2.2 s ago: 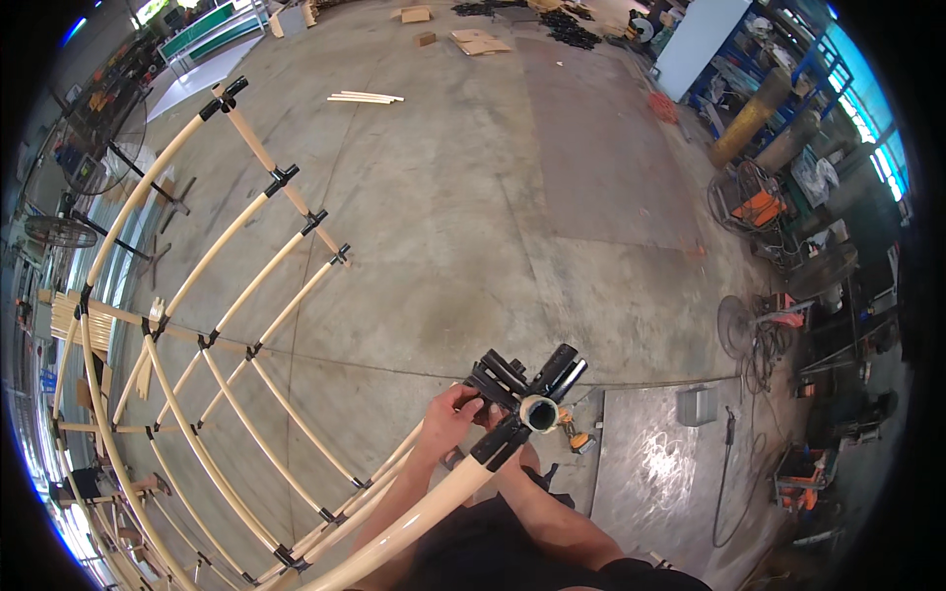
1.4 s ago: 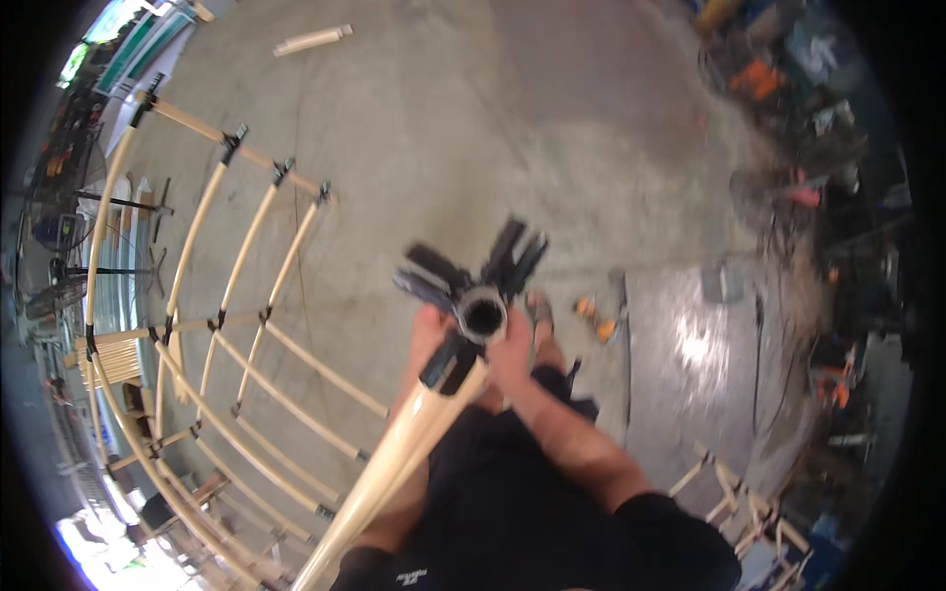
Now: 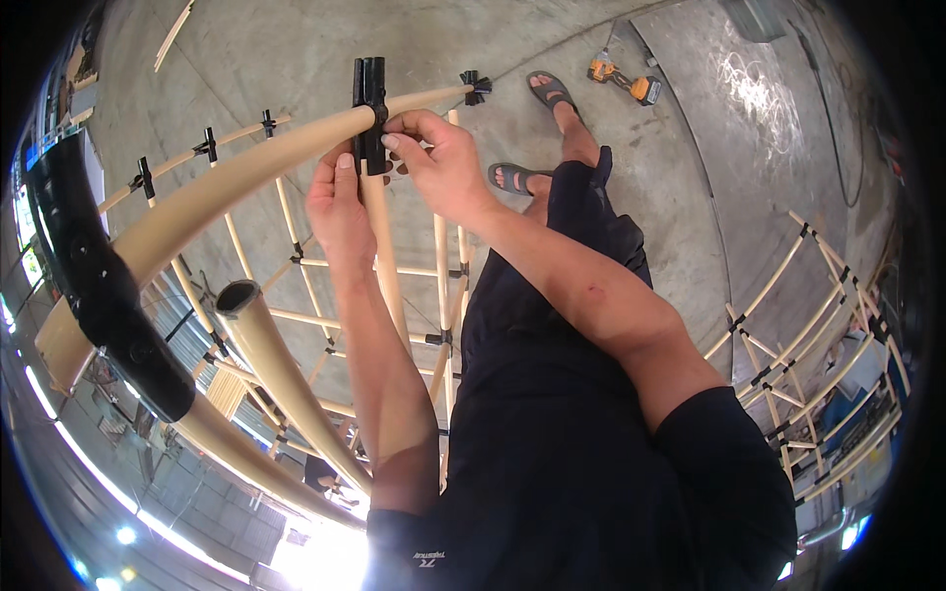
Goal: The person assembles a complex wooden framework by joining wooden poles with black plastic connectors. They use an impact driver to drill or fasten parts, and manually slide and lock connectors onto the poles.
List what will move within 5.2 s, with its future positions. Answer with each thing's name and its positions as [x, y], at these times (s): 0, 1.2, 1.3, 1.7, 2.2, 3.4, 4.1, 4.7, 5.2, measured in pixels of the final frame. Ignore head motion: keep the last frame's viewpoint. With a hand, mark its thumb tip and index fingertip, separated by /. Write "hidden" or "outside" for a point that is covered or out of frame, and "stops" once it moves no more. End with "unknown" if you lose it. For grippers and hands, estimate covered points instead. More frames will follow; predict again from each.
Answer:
left hand: [345, 157]/[354, 137] [372, 166]/[360, 140] stops
right hand: [391, 139]/[387, 127] [393, 145]/[392, 139] [393, 146]/[392, 139] [394, 141]/[396, 134] [387, 130]/[396, 136] [398, 145]/[402, 136] [400, 147]/[412, 142] [395, 139]/[404, 141] [388, 133]/[403, 147]

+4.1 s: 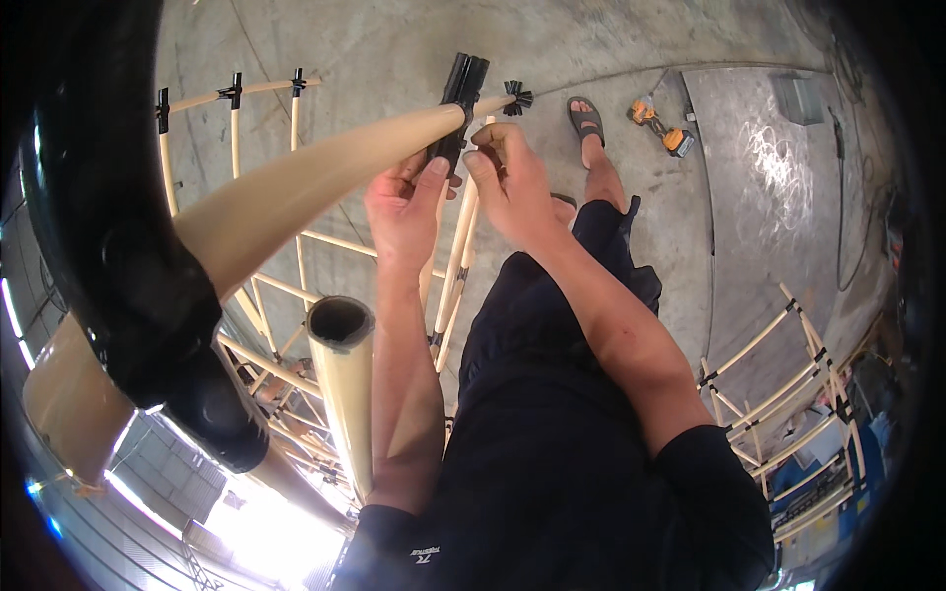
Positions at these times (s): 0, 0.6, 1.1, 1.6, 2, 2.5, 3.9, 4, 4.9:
beige crossbar pole: hidden hidden hidden hidden hidden [437, 312] [460, 213] [459, 214] [469, 211]
left hand: [443, 161]/[438, 136] [443, 160]/[436, 132] [439, 160]/[432, 131] [452, 165]/[439, 142] [466, 243]/[432, 234] [631, 262]/[628, 260] [508, 108]/[475, 114] [502, 106]/[470, 112] [479, 104]/[471, 117]
right hand: [465, 152]/[475, 149] [463, 142]/[469, 147] [460, 135]/[468, 152] [518, 101]/[523, 98] [570, 68]/[574, 71] [627, 125]/[629, 120] [516, 104]/[511, 97] [516, 104]/[510, 97] [503, 97]/[497, 95]

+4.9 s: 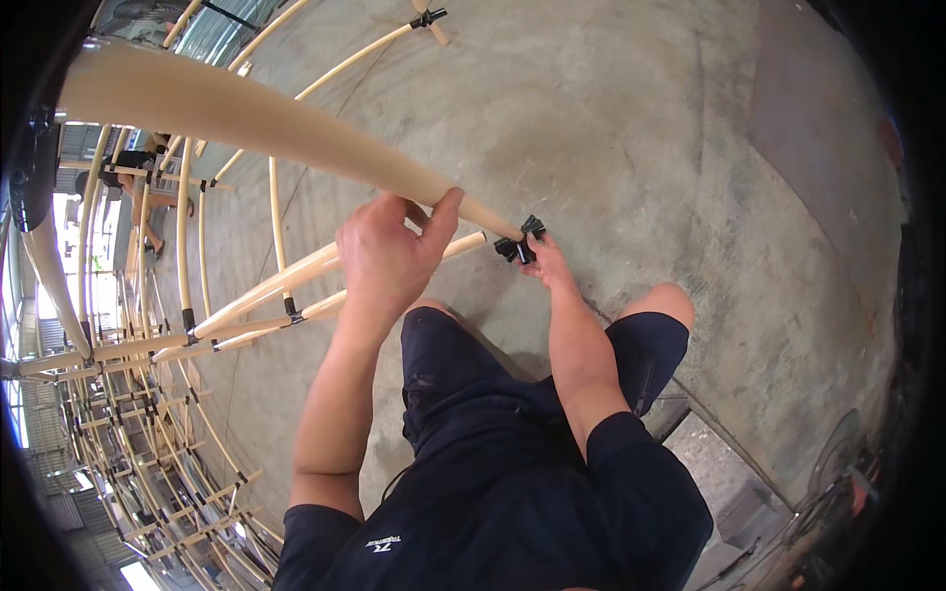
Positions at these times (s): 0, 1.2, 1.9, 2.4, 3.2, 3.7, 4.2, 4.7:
left hand: [452, 196]/[428, 197] [488, 261]/[492, 261] [490, 263]/[497, 260] [489, 261]/[497, 257] [506, 262]/[508, 267] [508, 267]/[510, 266] [492, 236]/[488, 236] [492, 226]/[492, 231]
right hand: [526, 238]/[527, 230] [524, 239]/[528, 238] [535, 238]/[537, 237] [531, 240]/[532, 234] [513, 233]/[516, 227] [515, 238]/[514, 233] [513, 233]/[514, 245] [522, 245]/[514, 241]

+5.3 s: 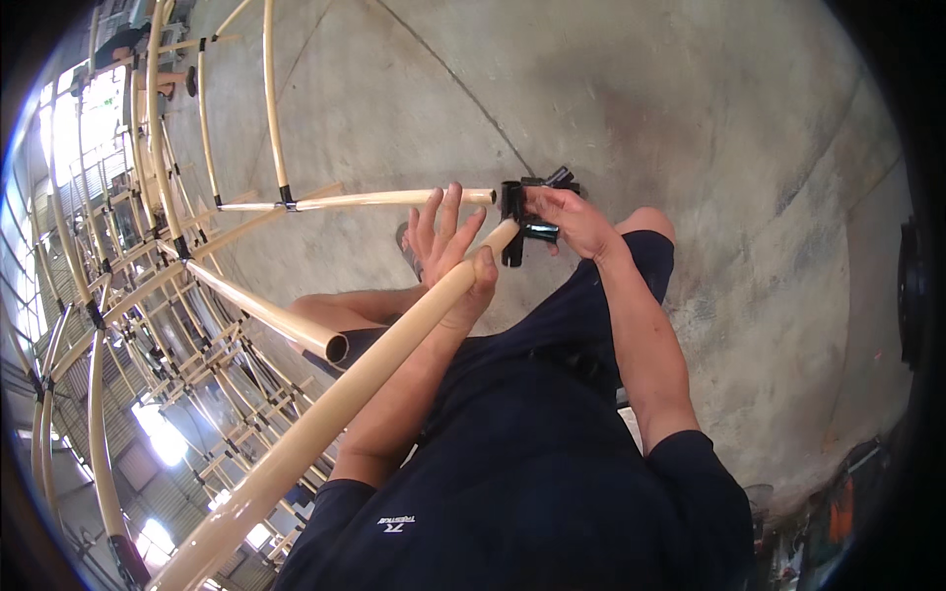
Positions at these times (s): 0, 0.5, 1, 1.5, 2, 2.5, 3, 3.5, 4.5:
black multi-way pole connector: [519, 223] [497, 236] [537, 196] [512, 143] [526, 188] [502, 233] [475, 279] [500, 270] [455, 325]
beige crossbar pole: [266, 310] [266, 310] [266, 310] [266, 310] [266, 310] [232, 316] [231, 319] [205, 326] [239, 328]
left hand: [489, 245]/[479, 210] [475, 254]/[449, 198] [470, 206]/[484, 189] [510, 348]/[495, 297] [426, 361]/[401, 318] [399, 307]/[373, 263] [389, 316]/[380, 287] [395, 328]/[383, 296] [405, 333]/[365, 314]
right hand: [532, 199]/[509, 195] [470, 187]/[473, 202] [504, 132]/[497, 133] [506, 168]/[508, 137] [478, 185]/[472, 139] [477, 222]/[482, 174] [443, 269]/[456, 206] [471, 262]/[489, 193] [446, 323]/[471, 249]

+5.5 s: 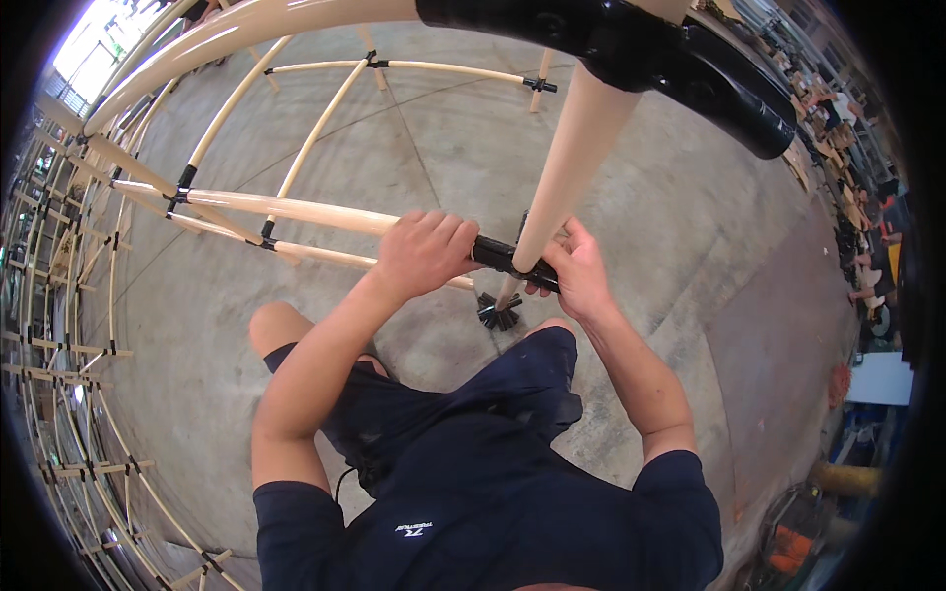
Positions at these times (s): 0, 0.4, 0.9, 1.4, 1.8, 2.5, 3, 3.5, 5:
beige crossbar pole: [325, 214] [326, 216] [315, 212] [293, 207] [269, 202] [291, 210] [274, 206] [278, 204] [317, 204]
left hand: [475, 259]/[466, 233] [479, 271]/[472, 236] [451, 225]/[440, 200] [487, 232]/[472, 259] [487, 246]/[468, 266] [492, 246]/[453, 266] [501, 251]/[463, 265] [509, 229]/[461, 258] [329, 330]/[320, 319]
right hand: [533, 236]/[536, 221] [535, 233]/[534, 220] [532, 231]/[531, 219] [542, 231]/[537, 217] [555, 232]/[548, 226] [556, 245]/[554, 233] [559, 249]/[561, 239] [560, 248]/[555, 239] [478, 322]/[479, 322]

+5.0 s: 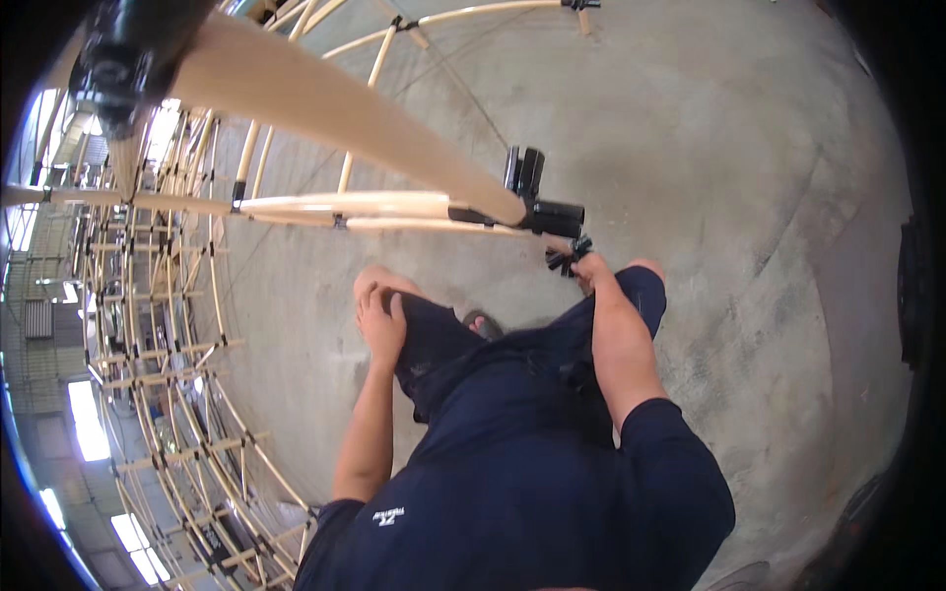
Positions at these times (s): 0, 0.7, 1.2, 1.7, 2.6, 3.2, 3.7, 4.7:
black clamp pole connector: [130, 56] [130, 56] [130, 56] [130, 56] [130, 56] [130, 56] [130, 56] [534, 13]
left hand: [397, 299]/[388, 289] [409, 298]/[392, 290] [401, 307]/[384, 300] [402, 307]/[385, 299] [399, 303]/[381, 296] [408, 310]/[391, 302] [416, 294]/[397, 285] [282, 91]/[214, 36]
right hand: [566, 268]/[569, 268] [591, 243]/[584, 241] [588, 238]/[582, 239] [588, 238]/[584, 241] [592, 236]/[587, 238] [580, 247]/[573, 242] [591, 238]/[585, 233] outside

